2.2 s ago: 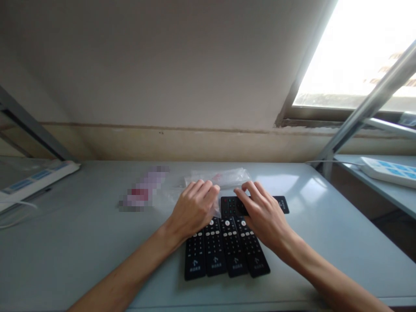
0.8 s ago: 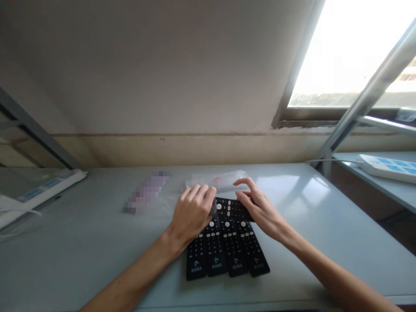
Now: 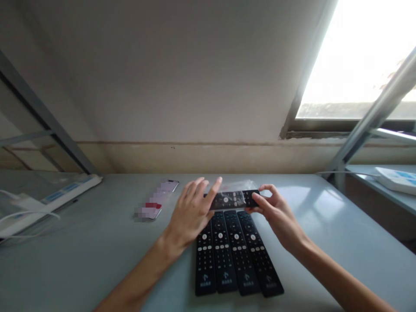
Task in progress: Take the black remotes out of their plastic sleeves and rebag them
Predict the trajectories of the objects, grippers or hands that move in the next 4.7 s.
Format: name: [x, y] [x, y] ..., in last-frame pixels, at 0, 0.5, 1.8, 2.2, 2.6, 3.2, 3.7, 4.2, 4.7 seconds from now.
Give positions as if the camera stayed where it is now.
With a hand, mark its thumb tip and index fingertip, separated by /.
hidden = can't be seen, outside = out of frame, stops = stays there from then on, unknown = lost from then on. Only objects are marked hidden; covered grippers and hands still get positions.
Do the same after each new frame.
black remote control: [229, 200] [225, 203] [203, 211] [212, 208] [212, 193] [281, 209] [323, 237] [324, 234] [324, 234]
clear plastic sleeve: [216, 201] [224, 202] [220, 203] [221, 194] [211, 184] [283, 200] [321, 231] stops
left hand: [208, 203]/[221, 182] [211, 206]/[210, 201] [209, 208]/[216, 201] [214, 207]/[213, 195] [222, 204]/[211, 199] [227, 215]/[229, 188] [213, 202]/[220, 184] [206, 198]/[213, 185] [210, 199]/[218, 189]
right hand: [254, 193]/[260, 192] [256, 193]/[258, 196] [246, 213]/[240, 215] [249, 173]/[251, 180] [256, 157]/[263, 140] [286, 189]/[285, 202] [303, 213]/[328, 226] [252, 191]/[251, 180] [251, 191]/[246, 183]

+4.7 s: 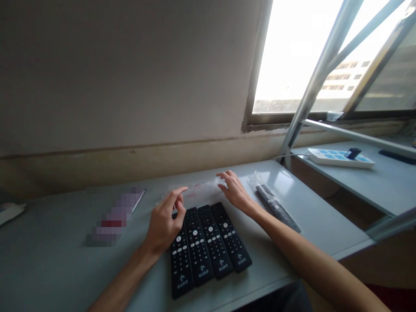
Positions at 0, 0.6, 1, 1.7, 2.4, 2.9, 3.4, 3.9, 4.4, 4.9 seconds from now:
black remote control: [231, 236] [231, 236] [231, 236] [231, 236] [231, 236] [231, 236] [231, 236] [231, 241] [242, 236] [227, 188]
clear plastic sleeve: hidden [201, 188] [193, 187] [193, 190] [200, 185] [150, 206] [192, 208] [188, 206] [182, 205] [179, 210]
left hand: [180, 202]/[187, 190] [180, 201]/[186, 189] [183, 200]/[185, 177] [159, 200]/[177, 185] [162, 191]/[169, 197] [151, 195]/[161, 179] [186, 212]/[196, 197] [190, 208]/[190, 210] [182, 215]/[202, 197] [185, 209]/[186, 206]
right hand: [221, 186]/[216, 178] [219, 182]/[216, 183] [215, 183]/[212, 188] [214, 189]/[209, 191] [229, 173]/[234, 172] [204, 200]/[204, 183] [217, 192]/[210, 186] [240, 247]/[233, 228] [249, 249]/[247, 226] [242, 161]/[244, 173]

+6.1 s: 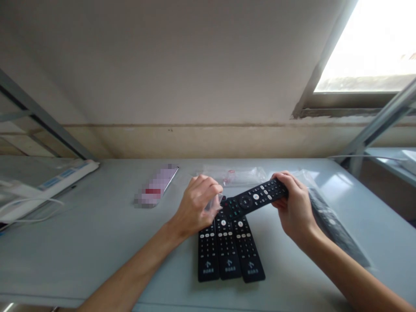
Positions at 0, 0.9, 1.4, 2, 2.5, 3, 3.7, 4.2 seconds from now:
black remote control: [255, 198] [253, 194] [241, 201] [247, 186] [214, 192] [210, 197] [230, 204] [346, 186]
clear plastic sleeve: [209, 200] [206, 196] [201, 188] [214, 183] [220, 193] [226, 197] [243, 194] [346, 174]
left hand: [216, 195]/[221, 198] [217, 196]/[228, 189] [221, 191]/[226, 193] [209, 182]/[212, 177] [205, 187]/[211, 189] [211, 197]/[220, 189] [224, 198]/[229, 173] [232, 208]/[246, 187]
right hand: [274, 175]/[279, 185] [279, 174]/[280, 187] [270, 194]/[267, 195] [276, 176]/[288, 187] [252, 197]/[246, 201] [251, 210]/[236, 201] [235, 205]/[232, 201] [346, 154]/[342, 146]

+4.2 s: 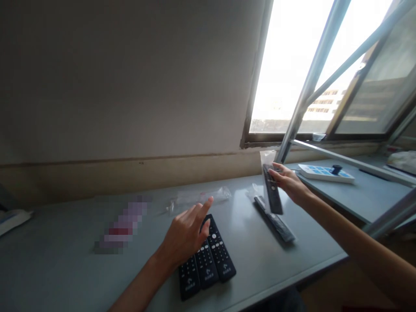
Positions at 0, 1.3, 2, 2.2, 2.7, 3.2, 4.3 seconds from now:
black remote control: [272, 189] [276, 214] [284, 213] stops
clear plastic sleeve: [271, 182] [272, 208] [281, 210] stops
clear plastic sleeve: hidden hidden hidden [198, 199] [198, 197] [194, 190] [180, 212]
left hand: [206, 219]/[213, 198] [210, 228]/[220, 226] [188, 216]/[198, 217] [181, 211]/[193, 209] [183, 205]/[188, 187] [176, 202]/[168, 182] [183, 214]/[180, 193]
right hand: [267, 170]/[267, 166] [258, 206]/[254, 194] [215, 200]/[210, 194] [214, 201]/[208, 191] [212, 212]/[208, 199] [214, 200]/[213, 182] [196, 239]/[187, 209]

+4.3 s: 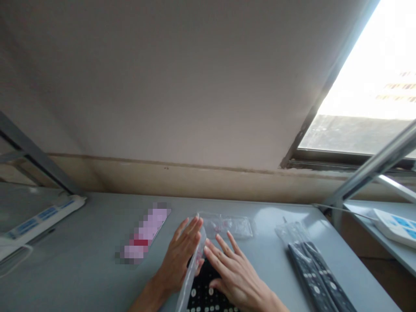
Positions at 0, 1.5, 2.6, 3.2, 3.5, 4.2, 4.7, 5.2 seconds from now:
black remote control: [232, 308] [232, 308] [232, 308] [232, 308] [232, 308] [232, 308] [233, 311] [246, 286]
clear plastic sleeve: [193, 267] [211, 252] [209, 249] [207, 249] [204, 245] [209, 248] [204, 253] [205, 259]
left hand: [198, 254]/[197, 237] [197, 236]/[208, 215] [197, 234]/[210, 216] [196, 232]/[210, 216] [192, 232]/[207, 220] [194, 233]/[208, 234] [195, 243]/[204, 239] [204, 245]/[205, 239]
right hand: [209, 288]/[203, 250] [241, 240]/[235, 218] [238, 244]/[228, 225] [239, 247]/[226, 232] [234, 256]/[229, 258] [232, 254]/[227, 254] [227, 277]/[221, 255] [236, 267]/[227, 249]

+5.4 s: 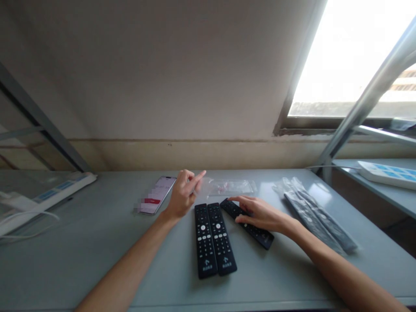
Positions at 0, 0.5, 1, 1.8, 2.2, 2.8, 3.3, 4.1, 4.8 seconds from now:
black remote control: [247, 224] [246, 211] [244, 205] [246, 213] [245, 215] [248, 217] [246, 221] [238, 201] [232, 199]
clear plastic sleeve: [201, 186] [210, 188] [205, 190] [207, 191] [204, 187] [208, 197] [211, 201] [202, 194] [203, 192]
left hand: [198, 183]/[205, 173] [204, 188]/[210, 180] [207, 190]/[207, 193] [208, 195]/[221, 189] [207, 200]/[227, 189] [217, 206]/[228, 198] [220, 207]/[228, 201] [217, 201]/[224, 192] [204, 190]/[211, 179]
right hand: [236, 220]/[228, 201] [241, 214]/[231, 188] [243, 203]/[235, 188] [241, 210]/[234, 202] [240, 210]/[233, 203] [241, 213]/[234, 205] [238, 220]/[232, 195] [241, 199]/[237, 195] [240, 197]/[241, 196]

